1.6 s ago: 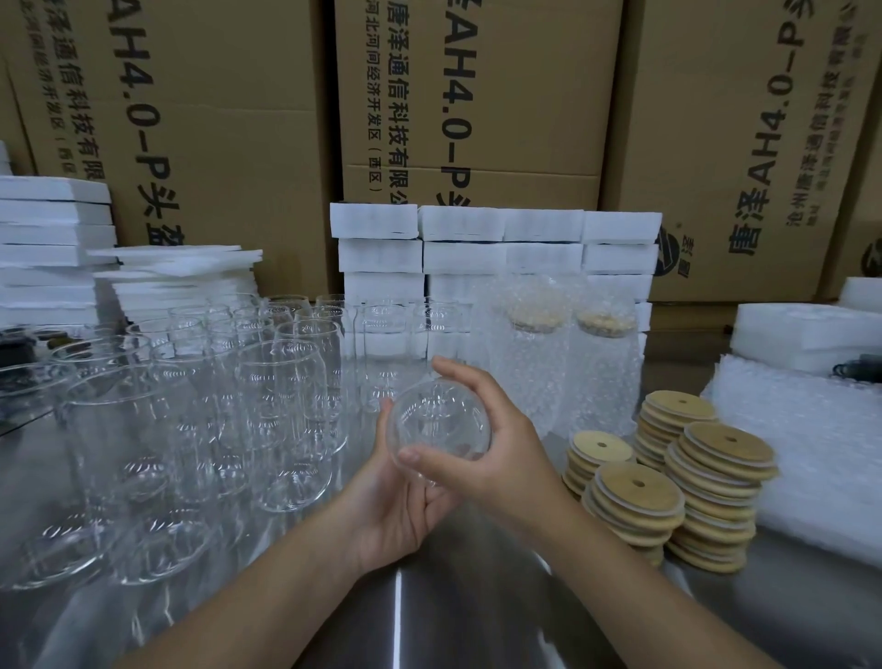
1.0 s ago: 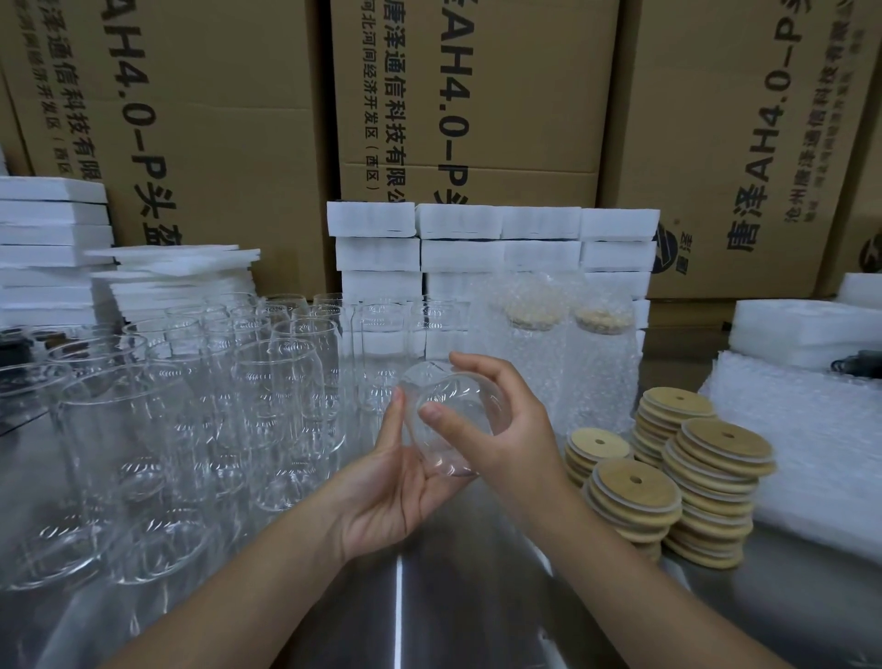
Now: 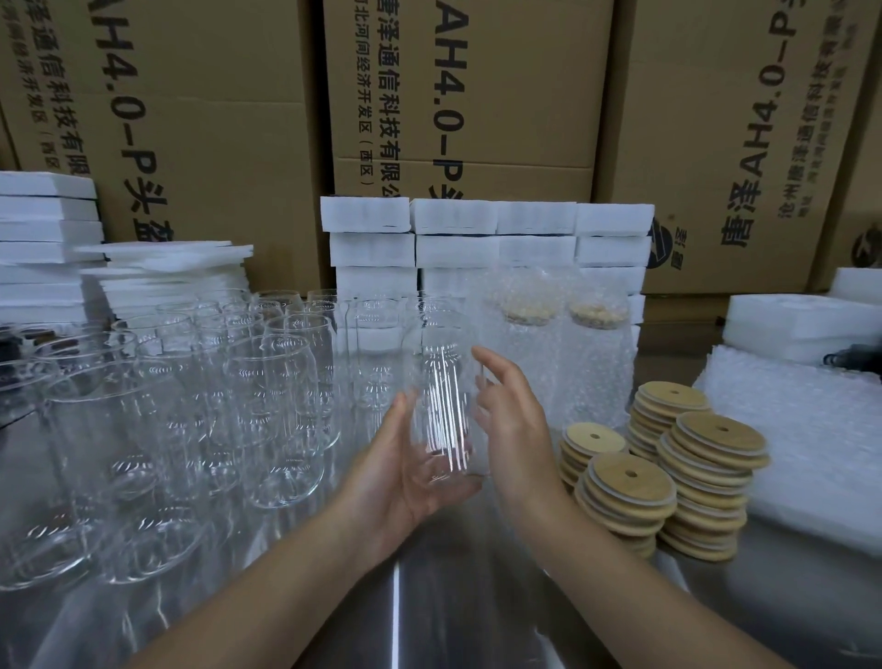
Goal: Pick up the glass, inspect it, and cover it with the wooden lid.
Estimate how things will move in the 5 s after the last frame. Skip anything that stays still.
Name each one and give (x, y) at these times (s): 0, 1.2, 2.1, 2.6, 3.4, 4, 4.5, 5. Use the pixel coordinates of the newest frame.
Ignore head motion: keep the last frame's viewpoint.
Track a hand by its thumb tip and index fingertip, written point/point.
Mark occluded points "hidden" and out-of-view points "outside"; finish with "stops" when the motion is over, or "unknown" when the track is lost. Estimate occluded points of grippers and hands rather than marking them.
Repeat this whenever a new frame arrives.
clear glass tumbler: (445, 400) (485, 398) (487, 397) (441, 403) (447, 423) (468, 432) (463, 437) (459, 435)
round wooden lid: (631, 476) (631, 476) (631, 476) (611, 426) (577, 342) (506, 351) (491, 353) (478, 353)
left hand: (409, 387)/(444, 379) (483, 427)/(443, 371) (465, 409)/(468, 395) (462, 445)/(435, 400) (478, 475)/(432, 396) (486, 502)/(452, 411) stops
right hand: (473, 379)/(460, 345) (514, 352)/(524, 339) (479, 350)/(486, 357) (530, 506)/(551, 429) (537, 328)/(550, 315) (481, 352)/(525, 355) (466, 353)/(468, 348) (465, 356)/(463, 338)

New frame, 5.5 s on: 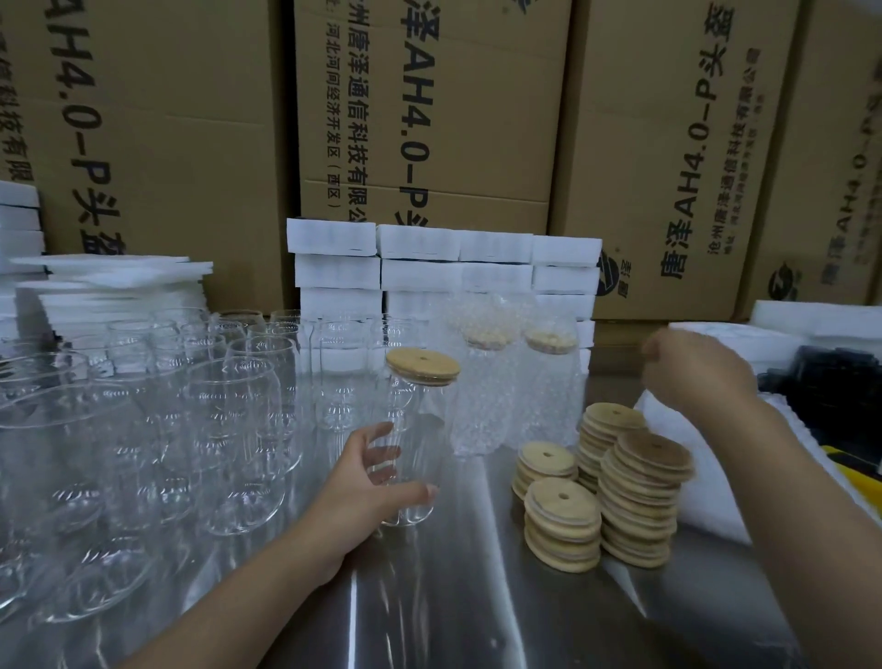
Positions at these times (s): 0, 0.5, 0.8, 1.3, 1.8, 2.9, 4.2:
clear glass tumbler: (413, 441) (406, 433) (402, 428) (373, 403) (370, 406) (396, 417) (470, 417)
round wooden lid: (422, 364) (406, 351) (401, 344) (364, 325) (355, 326) (388, 335) (498, 339)
bubble wrap bag: hidden (730, 446) (709, 444) (501, 417) (465, 439) (472, 449) (462, 461)
left hand: (435, 495)/(399, 421) (432, 478)/(393, 410) (430, 472)/(391, 406) (418, 442)/(361, 388) (419, 436)/(354, 384) (433, 458)/(381, 391) (404, 455)/(412, 458)
right hand: (647, 365)/(637, 358) (672, 423)/(690, 401) (671, 408)/(686, 397) (449, 392)/(443, 402) (381, 538)/(401, 506) (442, 414)/(431, 433) (464, 378)/(481, 375)

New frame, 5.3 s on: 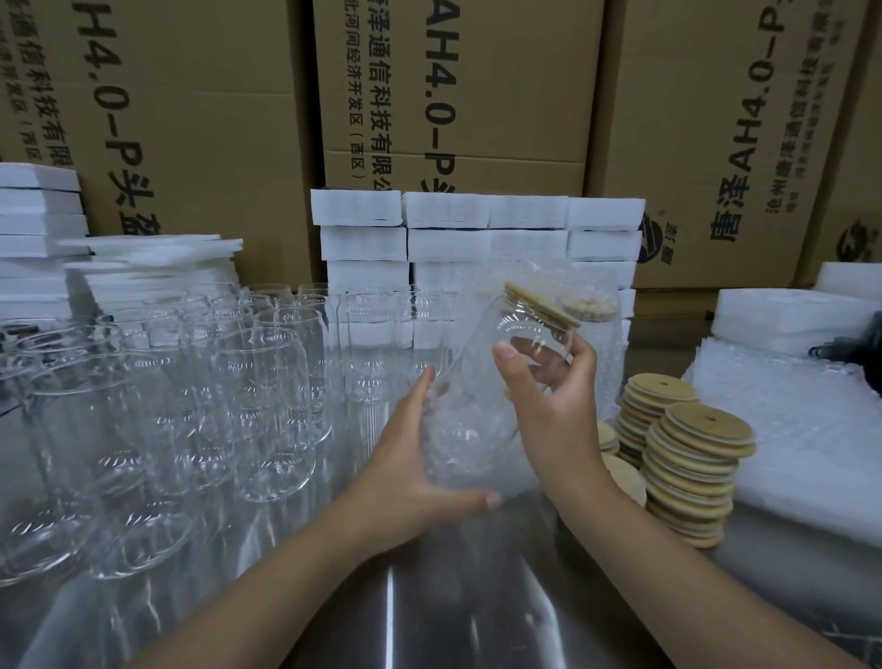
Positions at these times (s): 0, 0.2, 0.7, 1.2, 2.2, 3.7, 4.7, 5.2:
clear glass tumbler: (496, 386) (488, 389) (444, 436) (436, 437) (467, 433) (493, 376) (509, 359) (504, 348)
round wooden lid: (540, 306) (528, 312) (446, 344) (436, 340) (472, 352) (500, 317) (517, 304) (513, 296)
bubble wrap bag: (480, 435) (475, 441) (450, 491) (428, 471) (468, 416) (494, 367) (508, 353) (504, 343)
left hand: (496, 495)/(441, 367) (486, 491)/(430, 360) (482, 445)/(398, 339) (426, 389)/(379, 339) (500, 490)/(424, 369) (478, 484)/(471, 395) (478, 492)/(489, 407) (475, 504)/(492, 441)
right hand: (494, 350)/(542, 319) (486, 352)/(539, 322) (435, 407)/(464, 339) (408, 472)/(438, 379) (455, 386)/(529, 294) (490, 387)/(478, 316) (507, 400)/(495, 302) (506, 375)/(493, 291)

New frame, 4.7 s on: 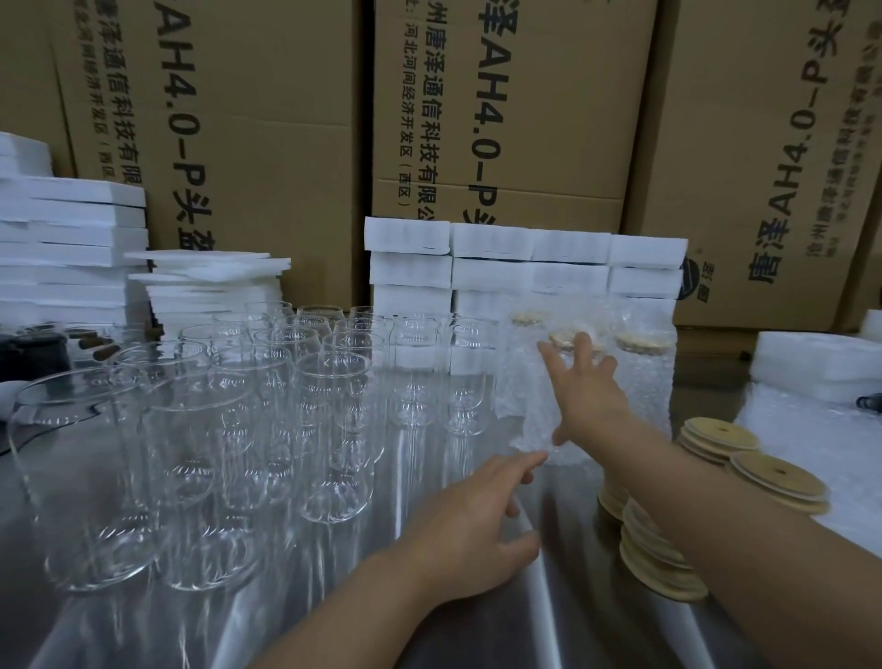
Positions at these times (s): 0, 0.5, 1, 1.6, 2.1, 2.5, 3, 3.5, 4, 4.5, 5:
clear glass tumbler: (470, 377) (470, 377) (470, 377) (495, 405) (483, 425) (481, 430) (473, 441) (491, 442) (497, 452) (505, 434) (510, 428)
left hand: (540, 530)/(551, 444) (537, 542)/(551, 479) (524, 529)/(539, 482) (489, 477)/(429, 414) (497, 498)/(432, 421) (448, 469)/(459, 451) (442, 401)/(476, 418) (455, 407)/(496, 413) (469, 412)/(490, 424) (489, 434)/(487, 432) (524, 482)/(463, 405)
right hand: (556, 436)/(546, 337) (552, 409)/(543, 325) (480, 370)/(484, 318) (468, 420)/(480, 428) (488, 432)/(516, 377) (492, 426)/(525, 384) (441, 481)/(496, 391) (453, 463)/(514, 398) (478, 431)/(523, 408) (548, 374)/(544, 391) (572, 392)/(561, 390)

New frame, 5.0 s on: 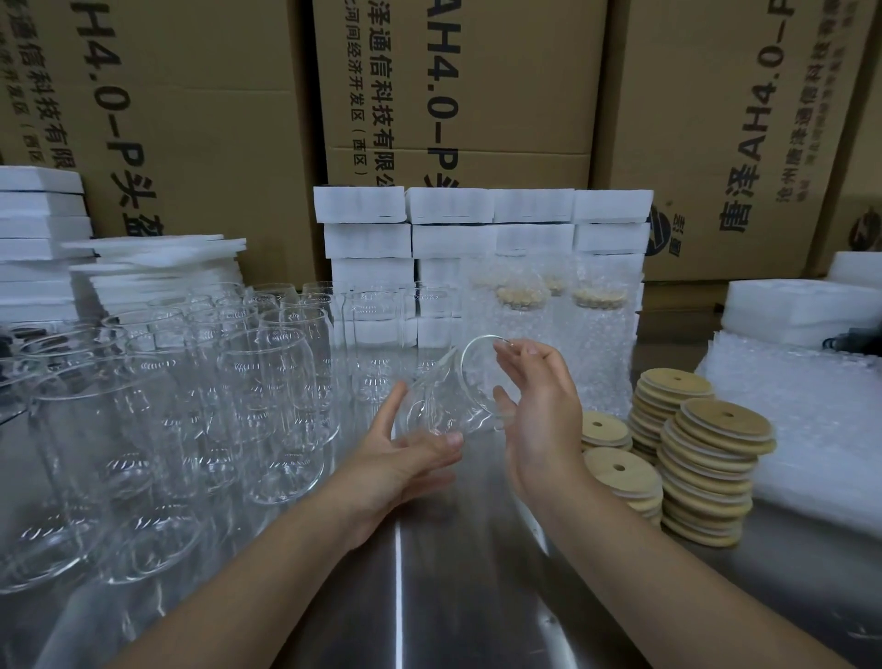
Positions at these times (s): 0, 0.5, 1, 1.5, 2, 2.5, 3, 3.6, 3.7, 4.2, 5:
clear glass tumbler: (462, 393) (461, 393) (448, 404) (424, 414) (431, 408) (458, 419) (461, 420) (450, 418) (450, 418) (447, 417) (457, 377)
left hand: (466, 445)/(415, 373) (467, 439)/(442, 395) (479, 442)/(475, 447) (395, 369)/(467, 419) (397, 369)/(479, 442) (417, 383)/(499, 474) (421, 387)/(493, 472) (412, 383)/(489, 456) (412, 383)/(492, 454) (407, 382)/(493, 453) (419, 379)/(456, 388)
right hand: (519, 350)/(504, 349) (496, 339)/(489, 326) (482, 337)/(472, 349) (419, 376)/(416, 360) (384, 430)/(429, 354) (418, 385)/(448, 366) (475, 358)/(453, 368) (436, 369)/(440, 367) (428, 376)/(439, 365) (405, 398)/(434, 362) (430, 383)/(491, 315)

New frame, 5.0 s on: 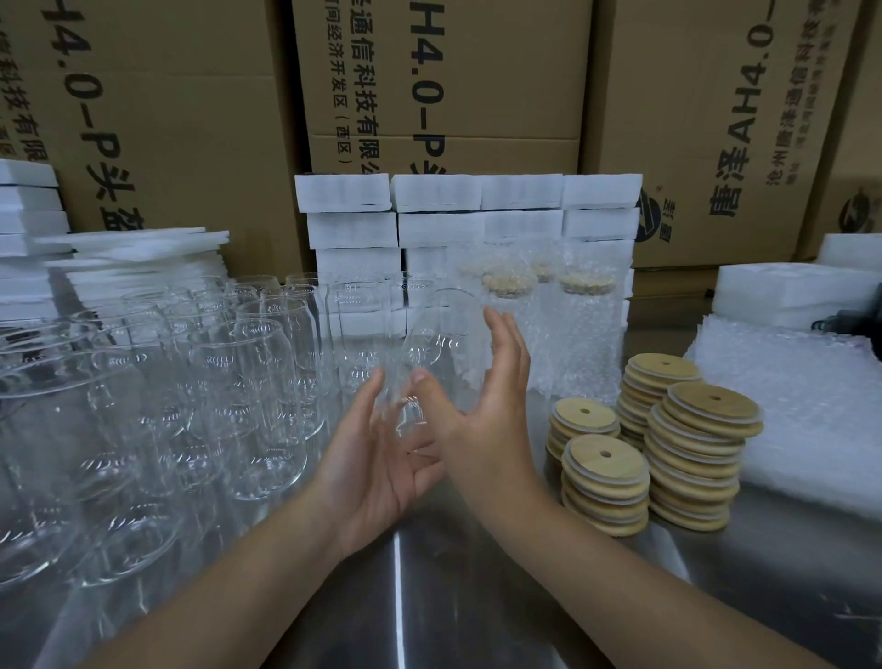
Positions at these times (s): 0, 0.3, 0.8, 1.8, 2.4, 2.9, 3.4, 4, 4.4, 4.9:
clear glass tumbler: (440, 366) (446, 368) (466, 365) (461, 371) (486, 361) (485, 357) (481, 364) (468, 362) (427, 375) (420, 375)
left hand: (400, 369)/(440, 378) (436, 408)/(429, 349) (432, 415)/(438, 349) (431, 410)/(418, 330) (496, 449)/(434, 376) (465, 422)/(442, 367) (439, 403)/(445, 359) (441, 393)/(458, 382) (459, 432)/(420, 386) (465, 442)/(410, 379)
right hand: (410, 372)/(473, 301) (424, 350)/(490, 301) (476, 319)/(518, 283) (495, 314)/(466, 322) (520, 320)/(522, 316) (512, 310)/(507, 316) (510, 317)/(496, 325) (451, 313)/(477, 320) (511, 375)/(536, 365) (538, 426)/(540, 394)

